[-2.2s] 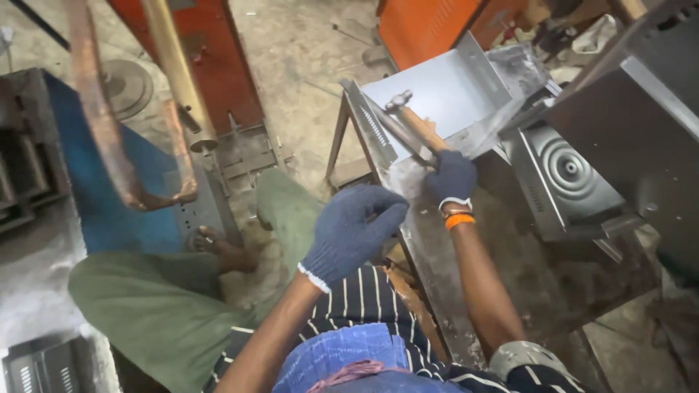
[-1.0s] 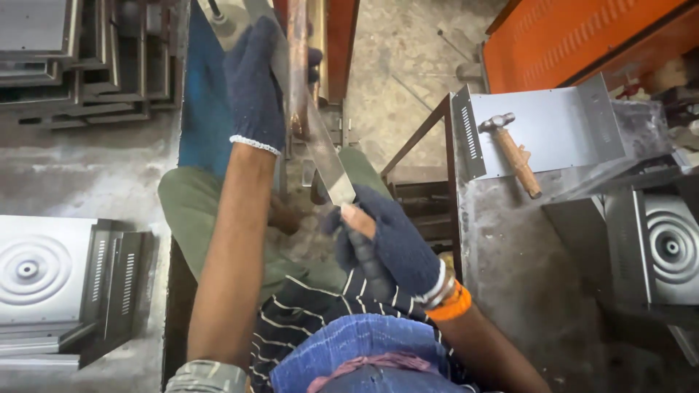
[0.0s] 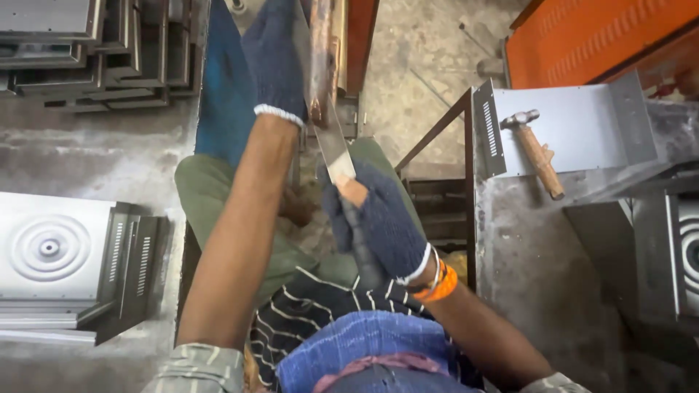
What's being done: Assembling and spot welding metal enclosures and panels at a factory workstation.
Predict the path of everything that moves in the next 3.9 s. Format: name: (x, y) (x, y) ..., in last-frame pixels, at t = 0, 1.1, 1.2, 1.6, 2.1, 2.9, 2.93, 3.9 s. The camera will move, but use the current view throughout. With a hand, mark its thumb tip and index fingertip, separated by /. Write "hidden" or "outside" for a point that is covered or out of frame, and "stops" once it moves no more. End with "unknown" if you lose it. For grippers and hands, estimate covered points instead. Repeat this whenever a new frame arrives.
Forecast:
flat metal file with black handle: (330, 136) (503, 155) (496, 157) (485, 190) stops
steel panel with embossed rings: (44, 249) (44, 249) (44, 249) (44, 249) outside outside outside (354, 71)
left hand: (284, 15)/(301, 11) (343, 156)/(354, 155) (328, 156)/(340, 156) (195, 200)/(196, 193) (98, 310)/(67, 330) outside outside (357, 189)/(360, 187)
right hand: (341, 186)/(334, 213) (504, 208)/(507, 187) (501, 206)/(504, 184) (413, 200)/(413, 188) (285, 245)/(282, 236) (177, 294)/(167, 248) (178, 285)/(178, 234) (374, 200)/(365, 186)

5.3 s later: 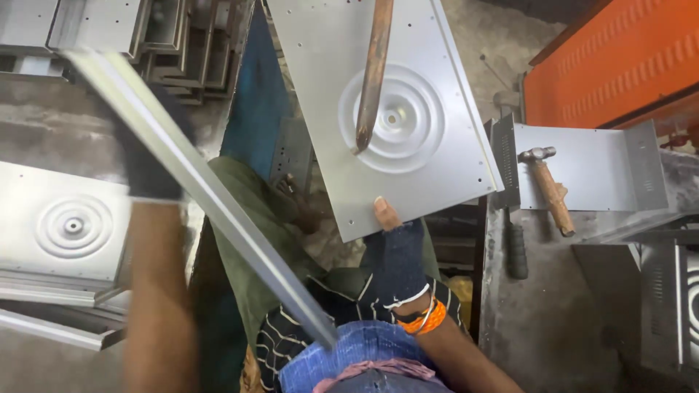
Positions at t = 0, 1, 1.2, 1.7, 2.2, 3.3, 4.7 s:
steel panel with embossed rings: (384, 104) (375, 112) (367, 102) (379, 103) (385, 117) (426, 59) (329, 103)
steel panel with vented flanges: (197, 191) (300, 155) (293, 136) (294, 124) (297, 131) (337, 67) (323, 183)
left hand: (232, 144)/(237, 147) (279, 114)/(304, 111) (264, 92)/(295, 85) (322, 171)/(293, 125) (317, 169)/(307, 107) (342, 94)/(327, 51) (190, 137)/(193, 124)
right hand: (379, 202)/(376, 189) (388, 213)/(386, 196) (386, 230)/(388, 202) (386, 212)/(380, 201) (476, 200)/(467, 175) (522, 138)/(495, 116) (440, 139)/(424, 126)

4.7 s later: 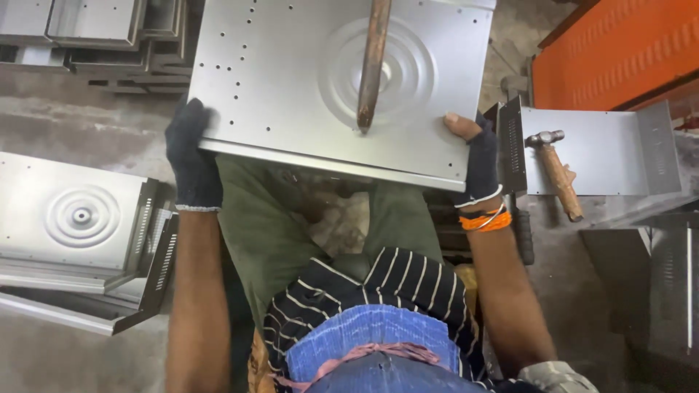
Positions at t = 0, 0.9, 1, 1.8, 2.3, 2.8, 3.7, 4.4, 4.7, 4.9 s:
steel panel with embossed rings: (344, 76) (474, 74) (474, 72) (509, 67) (459, 50) (414, 57) (330, 51) (327, 56) (443, 90) (441, 96)
steel panel with vented flanges: (333, 166) (460, 161) (461, 162) (495, 159) (449, 146) (402, 157) (320, 144) (319, 150) (417, 172) (397, 176)
left hand: (200, 117)/(203, 105) (345, 100)/(329, 65) (344, 103)/(326, 69) (408, 167)/(364, 99) (356, 159)/(322, 99) (319, 160)/(266, 94) (231, 141)/(186, 78) (164, 124)/(181, 96) (309, 132)/(326, 114) (326, 119)/(327, 116)
right hand: (456, 117)/(439, 105) (591, 116)/(583, 108) (590, 115)/(581, 106) (618, 106)/(597, 98) (612, 102)/(595, 90) (536, 96)/(528, 99) (440, 87)/(429, 65) (453, 91)/(439, 64) (515, 143)/(499, 122) (490, 149)/(494, 128)

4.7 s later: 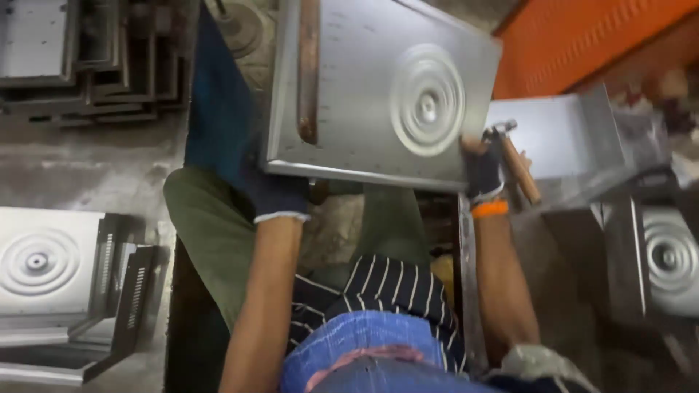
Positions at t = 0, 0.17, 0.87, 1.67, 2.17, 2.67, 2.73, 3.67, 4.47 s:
steel panel with embossed rings: (382, 96) (383, 102) (365, 144) (373, 150) (367, 132) (376, 130) (379, 136) (262, 179) (244, 148)
steel panel with vented flanges: (366, 178) (349, 184) (295, 164) (306, 170) (295, 143) (304, 144) (300, 147) (161, 105) (131, 87)
left hand: (253, 146)/(270, 127) (270, 131)/(272, 128) (285, 97)/(286, 102) (292, 98)/(295, 102) (277, 75)/(286, 84) (280, 85)/(290, 100) (273, 87)/(289, 99) (304, 128)/(274, 161) (282, 91)/(257, 117)
right hand: (455, 143)/(440, 124) (436, 151)/(439, 130) (334, 103)/(361, 118) (343, 112)/(371, 125) (336, 91)/(368, 111) (343, 94)/(372, 112) (344, 103)/(369, 119) (380, 131)/(357, 119) (343, 93)/(336, 104)

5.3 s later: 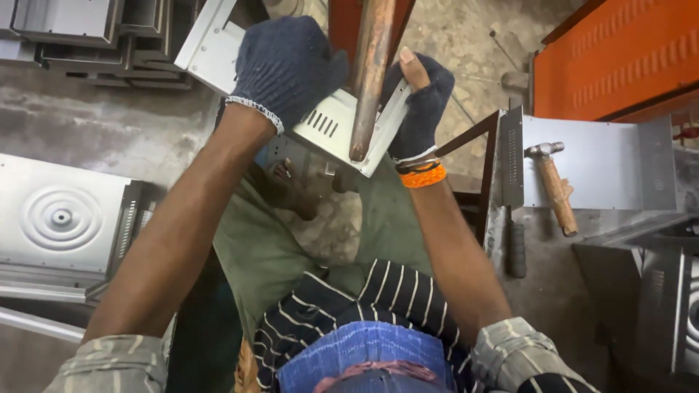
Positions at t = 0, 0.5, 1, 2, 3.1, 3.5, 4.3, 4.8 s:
steel panel with embossed rings: (300, 107) (302, 113) (306, 125) (626, 245) hidden hidden hidden hidden
steel panel with vented flanges: (204, 31) (204, 31) (231, 38) (480, 141) hidden hidden hidden hidden
steel panel with embossed rings: (52, 216) (52, 216) (52, 216) (52, 216) (52, 216) (52, 216) outside hidden
left hand: (344, 53)/(317, 73) (344, 57)/(322, 71) (346, 75)/(320, 86) (626, 389)/(610, 342) (515, 218)/(519, 198) (181, 201)/(176, 194) outside (77, 260)/outside
right hand: (410, 55)/(396, 87) (410, 67)/(400, 95) (406, 88)/(398, 110) (572, 128)/(557, 152) (540, 185)/(550, 191) (278, 250)/(283, 242) (121, 306)/(79, 285) (155, 269)/(101, 204)

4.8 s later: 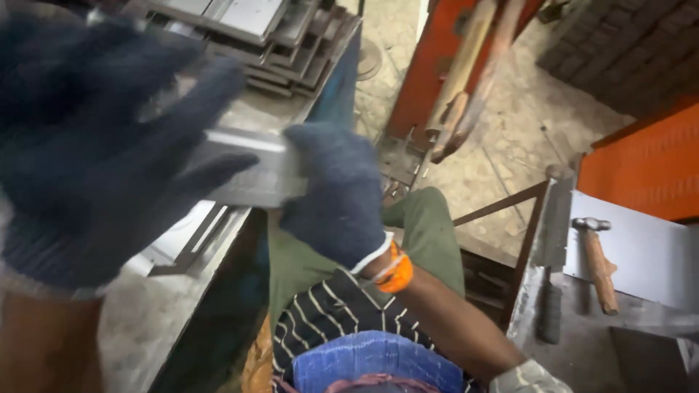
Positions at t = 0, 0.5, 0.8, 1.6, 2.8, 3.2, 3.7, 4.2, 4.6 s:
steel panel with embossed rings: hidden (676, 107) outside (509, 94) (504, 60) (489, 73) (486, 78) (488, 75) (501, 66)
steel panel with vented flanges: (175, 231) (175, 231) (175, 231) (175, 231) (300, 162) (353, 212) (369, 130) (376, 124) (378, 105)
left hand: (246, 167)/(228, 84) (552, 241)/(541, 197) (569, 255)/(574, 245) (382, 82)/(385, 85) (160, 45)/(167, 49) (336, 128)/(347, 138) (352, 96)/(370, 104) (354, 82)/(377, 80) (358, 80)/(380, 78)
right hand: (277, 200)/(280, 131) (585, 230)/(548, 225) (531, 271)/(518, 244) (441, 216)/(440, 206) (460, 184)/(461, 168) (451, 196)/(447, 189) (456, 207)/(452, 192) (463, 193)/(458, 184) (448, 201)/(452, 182)

